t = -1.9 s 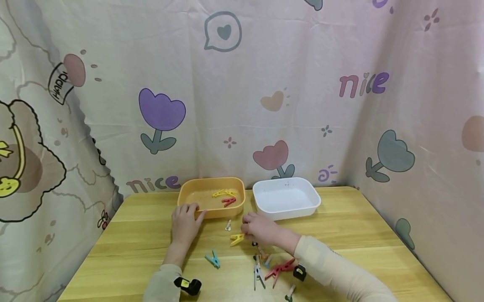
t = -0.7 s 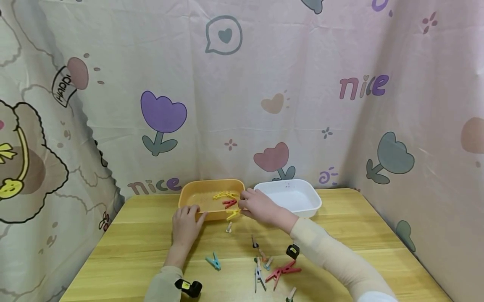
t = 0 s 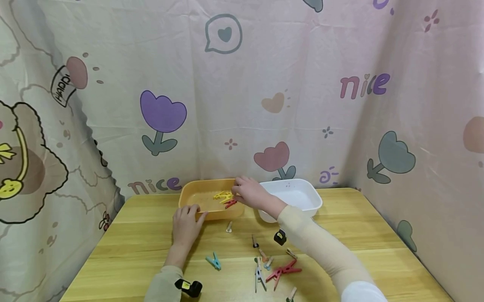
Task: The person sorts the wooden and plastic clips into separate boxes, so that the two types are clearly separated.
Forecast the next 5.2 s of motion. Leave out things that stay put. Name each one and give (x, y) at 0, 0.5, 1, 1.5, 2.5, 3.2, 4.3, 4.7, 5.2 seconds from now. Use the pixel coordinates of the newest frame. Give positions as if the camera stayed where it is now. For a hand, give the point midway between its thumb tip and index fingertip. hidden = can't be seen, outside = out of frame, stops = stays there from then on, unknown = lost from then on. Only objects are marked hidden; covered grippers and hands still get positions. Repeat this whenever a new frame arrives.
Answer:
yellow plastic clip: (227, 198) (220, 192) (214, 185) (209, 180) (207, 198) stops
right hand: (228, 199) (222, 191) (215, 186) (209, 183) (207, 185) (209, 184) (216, 199) (217, 212) (217, 233)

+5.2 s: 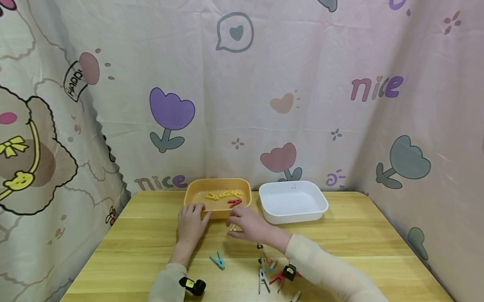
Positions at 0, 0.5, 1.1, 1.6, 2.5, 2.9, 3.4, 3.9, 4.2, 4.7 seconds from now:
teal plastic clip: (219, 262) (219, 262) (219, 262) (219, 262) (220, 260) (224, 253) (229, 237) (230, 223) (230, 214) (225, 201)
right hand: (222, 233) (220, 251) (220, 262) (218, 272) (219, 270) (223, 261) (228, 245) (228, 230) (228, 221) (224, 208)

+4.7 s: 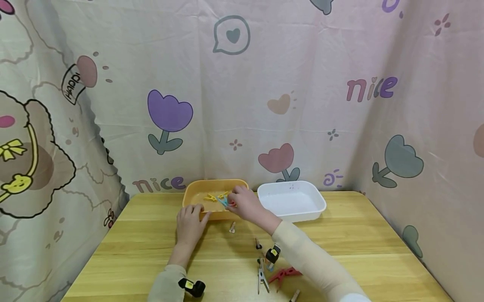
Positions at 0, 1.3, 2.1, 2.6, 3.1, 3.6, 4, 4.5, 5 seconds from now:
right hand: (222, 208) (219, 202) (217, 199) (221, 197) (234, 199) (250, 209) (261, 215) (276, 227) (288, 239)

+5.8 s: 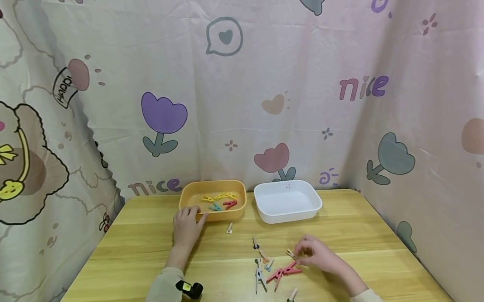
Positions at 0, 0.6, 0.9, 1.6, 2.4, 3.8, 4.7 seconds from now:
pink-red plastic clip: (290, 268) (290, 268) (291, 268) (290, 266) (286, 252) (258, 230) (239, 209)
right hand: (292, 263) (292, 267) (292, 268) (291, 265) (287, 249) (259, 228) (240, 206)

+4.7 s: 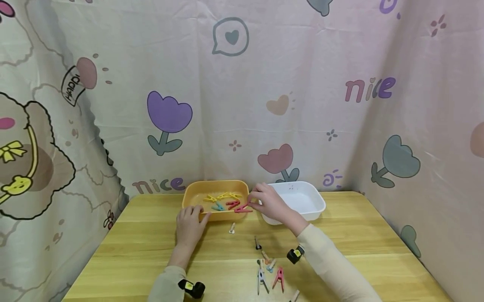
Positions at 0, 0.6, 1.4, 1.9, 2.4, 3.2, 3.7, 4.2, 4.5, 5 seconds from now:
pink-red plastic clip: (243, 209) (231, 200) (222, 188) (213, 190) (206, 188) (208, 206) stops
right hand: (243, 206) (230, 196) (219, 187) (210, 189) (205, 185) (204, 187) (208, 188) (216, 189) (223, 191) (235, 199)

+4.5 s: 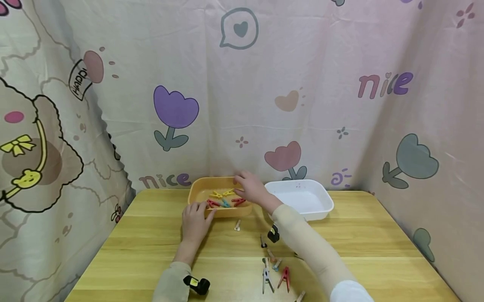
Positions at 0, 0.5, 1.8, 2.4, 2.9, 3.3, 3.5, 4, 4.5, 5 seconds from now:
pink-red plastic clip: (285, 278) (285, 278) (285, 278) (285, 278) (285, 278) (285, 278) (285, 277) (285, 278) (283, 274) (285, 265)
right hand: (228, 189) (241, 197) (273, 233) (282, 251) (282, 264) (282, 271) (282, 273) (285, 277) (284, 275) (288, 266)

